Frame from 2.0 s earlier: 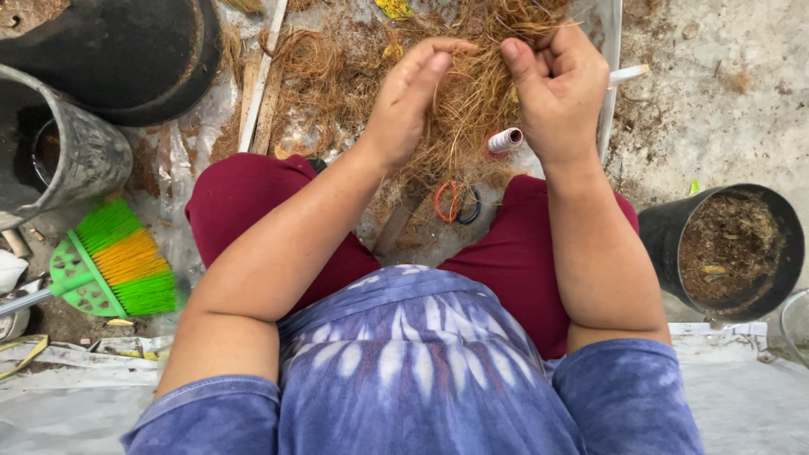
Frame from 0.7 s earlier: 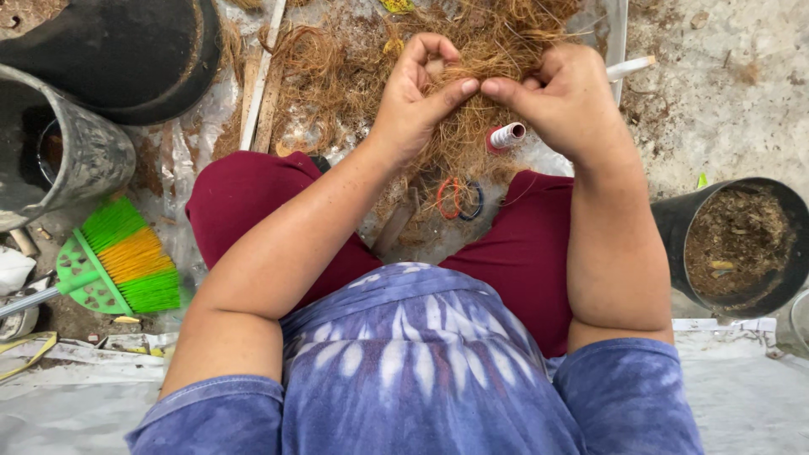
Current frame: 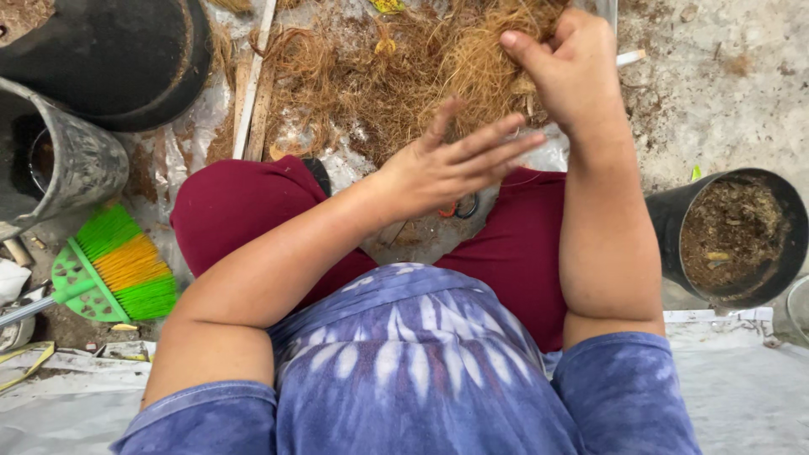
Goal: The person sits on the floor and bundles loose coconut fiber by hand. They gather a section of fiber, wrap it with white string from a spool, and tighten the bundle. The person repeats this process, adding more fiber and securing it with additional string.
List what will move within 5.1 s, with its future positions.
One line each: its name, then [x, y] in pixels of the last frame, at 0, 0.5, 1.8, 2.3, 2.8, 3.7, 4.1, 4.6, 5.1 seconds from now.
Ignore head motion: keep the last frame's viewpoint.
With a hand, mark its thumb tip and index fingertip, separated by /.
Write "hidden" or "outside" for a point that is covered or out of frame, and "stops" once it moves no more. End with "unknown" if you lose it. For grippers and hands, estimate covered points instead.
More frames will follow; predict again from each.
wooden stick wrapped in coconut fiber: [496, 57] [490, 62] [480, 65] [484, 67] [467, 59] [483, 67] [485, 73] [495, 64] [500, 72]
left hand: [470, 175]/[504, 150] [466, 126]/[462, 129] [475, 104]/[469, 65] [478, 115]/[488, 108] [442, 76]/[466, 97] [442, 79]/[479, 170] [469, 75]/[505, 88] [496, 149]/[517, 143] [487, 151]/[470, 157]
right hand: [511, 39]/[543, 60] [483, 54]/[536, 72] [477, 62]/[517, 78] [478, 88]/[499, 94] [495, 67]/[518, 73] [494, 109]/[457, 70] [480, 89]/[476, 56] [496, 39]/[501, 26] [503, 38]/[507, 29]

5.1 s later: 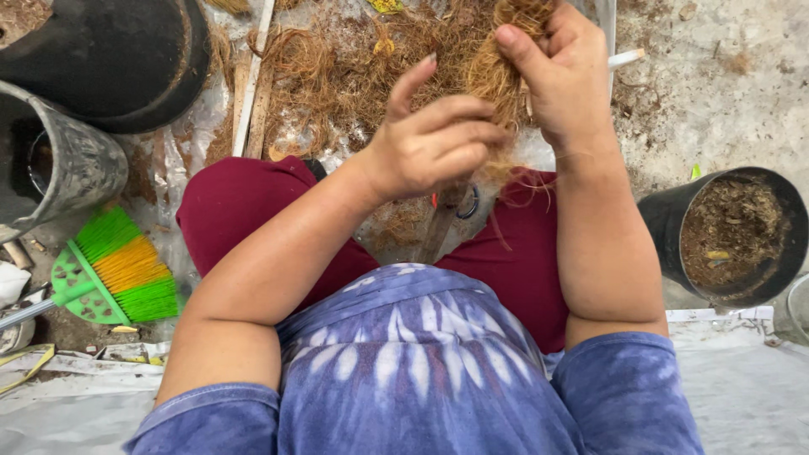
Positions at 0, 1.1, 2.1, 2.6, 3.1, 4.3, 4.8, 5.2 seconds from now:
wooden stick wrapped in coconut fiber: [499, 66] [485, 59] [486, 68] [486, 65] [484, 65] [467, 38] [467, 44] [494, 63]
left hand: [487, 146]/[470, 152] [501, 117]/[447, 41] [454, 60]/[473, 71] [458, 72]/[452, 71] [487, 109]/[479, 71] [452, 51]/[465, 29] [458, 58]/[473, 40] [460, 88]/[476, 136]
right hand: [501, 31]/[506, 22] [488, 26]/outside [500, 38]/[500, 14] [495, 53]/[497, 5] [494, 46]/[499, 10] [506, 37]/[531, 75] [508, 50]/[524, 75] [496, 94]/[476, 70]

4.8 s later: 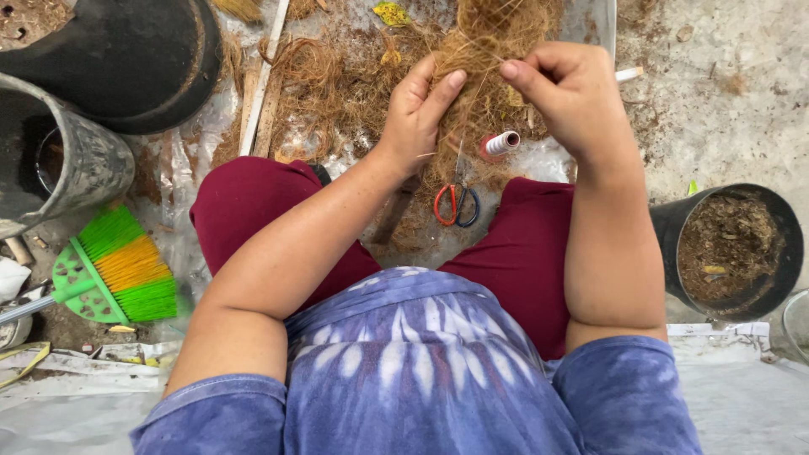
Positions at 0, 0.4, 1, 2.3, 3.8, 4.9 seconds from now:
wooden stick wrapped in coconut fiber: [468, 63] [493, 82] [492, 72] [481, 69] [461, 68] [485, 62]
white string: [483, 53] hidden hidden [482, 67] [467, 58] hidden
left hand: [460, 76]/[473, 59] [461, 105]/[475, 150] [470, 85]/[478, 92] [460, 94]/[482, 80] [446, 78]/[460, 61] [466, 92]/[461, 42]
right hand: [506, 70]/[522, 93] [494, 113]/[476, 89] [501, 92]/[493, 70] [501, 77]/[503, 66] [491, 75]/[516, 100] [484, 74]/[493, 46]

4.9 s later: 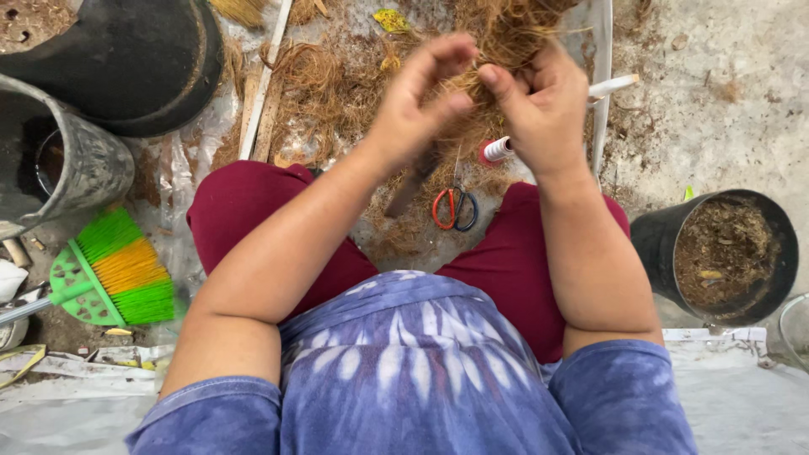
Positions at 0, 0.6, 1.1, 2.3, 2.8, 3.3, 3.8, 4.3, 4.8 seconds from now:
wooden stick wrapped in coconut fiber: [487, 63] [450, 62] [474, 77] [456, 67] [472, 80] [479, 76] [469, 73] [483, 80] [460, 61]
white string: hidden [457, 53] hidden [461, 66] [468, 97] [472, 74] [470, 74] [467, 65] [463, 57]
left hand: [467, 94]/[463, 44] [469, 85]/[467, 71] [466, 149]/[481, 126] [463, 85]/[466, 57] [451, 113]/[466, 148] [448, 91]/[488, 100] [438, 71]/[480, 110] [450, 84]/[481, 126] [444, 73]/[463, 87]
right hand: [486, 75]/[495, 48] [486, 80]/[507, 88] [480, 117]/[481, 80] [477, 88]/[501, 104] [470, 120]/[463, 81] [481, 72]/[498, 53] [492, 83]/[505, 94] [475, 96]/[487, 62] [485, 81]/[505, 99]

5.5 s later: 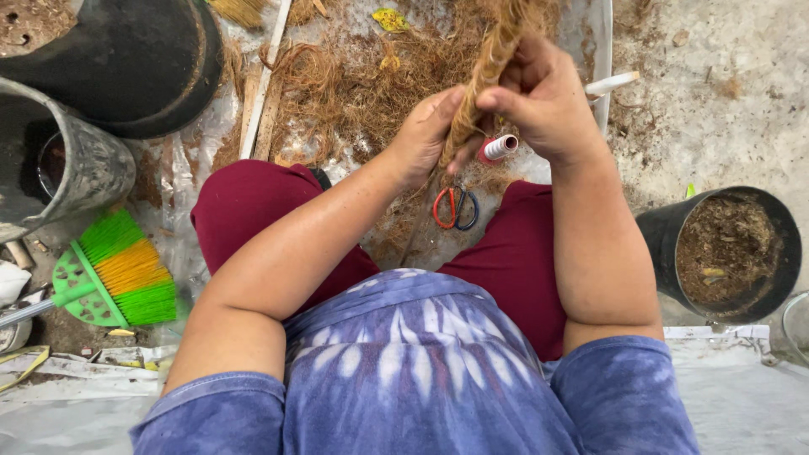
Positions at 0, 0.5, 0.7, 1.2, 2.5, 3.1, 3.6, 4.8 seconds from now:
wooden stick wrapped in coconut fiber: [485, 76] [460, 60] [460, 60] [493, 87] [493, 87] [466, 66] [491, 90] [481, 111]
white string: [461, 61] [462, 64] [464, 69] [484, 97] [485, 98] [461, 69] [479, 107] hidden
left hand: [454, 84]/[481, 119] [447, 75]/[475, 87] [441, 68]/[467, 85] [460, 90]/[477, 152] [460, 88]/[481, 141] [444, 75]/[468, 97] [461, 91]/[473, 155] [456, 97]/[468, 107]
right hand: [485, 97]/[483, 51] [479, 78]/[504, 80] [476, 94]/[500, 115] [485, 127]/[475, 78] [480, 127]/[475, 76] [476, 96]/[498, 81] [482, 123]/[469, 86] [478, 110]/[488, 114]

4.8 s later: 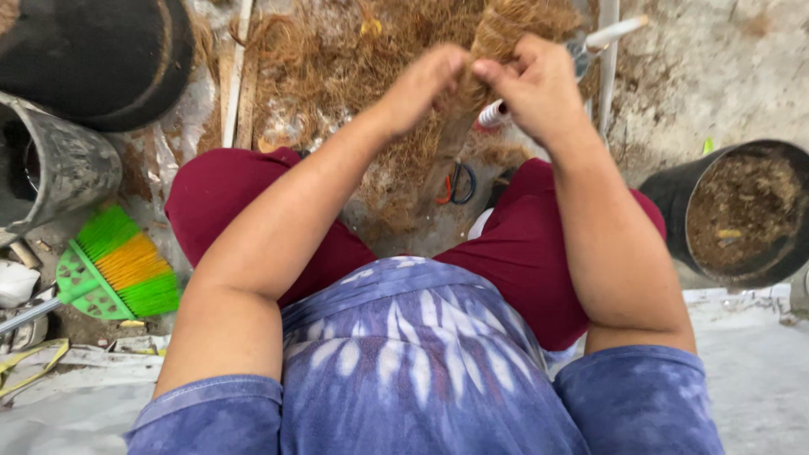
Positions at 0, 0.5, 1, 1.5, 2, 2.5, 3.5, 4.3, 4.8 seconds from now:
wooden stick wrapped in coconut fiber: [483, 66] [573, 97] [645, 164] [636, 155] [621, 137] [652, 135] [695, 186] [694, 227] [683, 191]
loose heap of coconut fiber: [360, 66] [360, 66] [360, 66] [420, 45] [408, 61] [421, 82] [429, 55] [416, 74] [416, 74]
left hand: [454, 52]/[468, 63] [421, 69]/[419, 76] [432, 176]/[417, 123] [409, 96]/[408, 92] [417, 62]/[394, 53] [343, 109]/[306, 77] [502, 66]/[502, 39] [475, 70]/[498, 40] outside
right hand: [479, 65]/[490, 68] [557, 118]/[588, 136] [601, 196]/[638, 217] [597, 181]/[640, 208] [603, 154]/[637, 176] [622, 160]/[654, 179] [641, 206]/[646, 206] [642, 240]/[644, 224] [636, 206]/[642, 193]

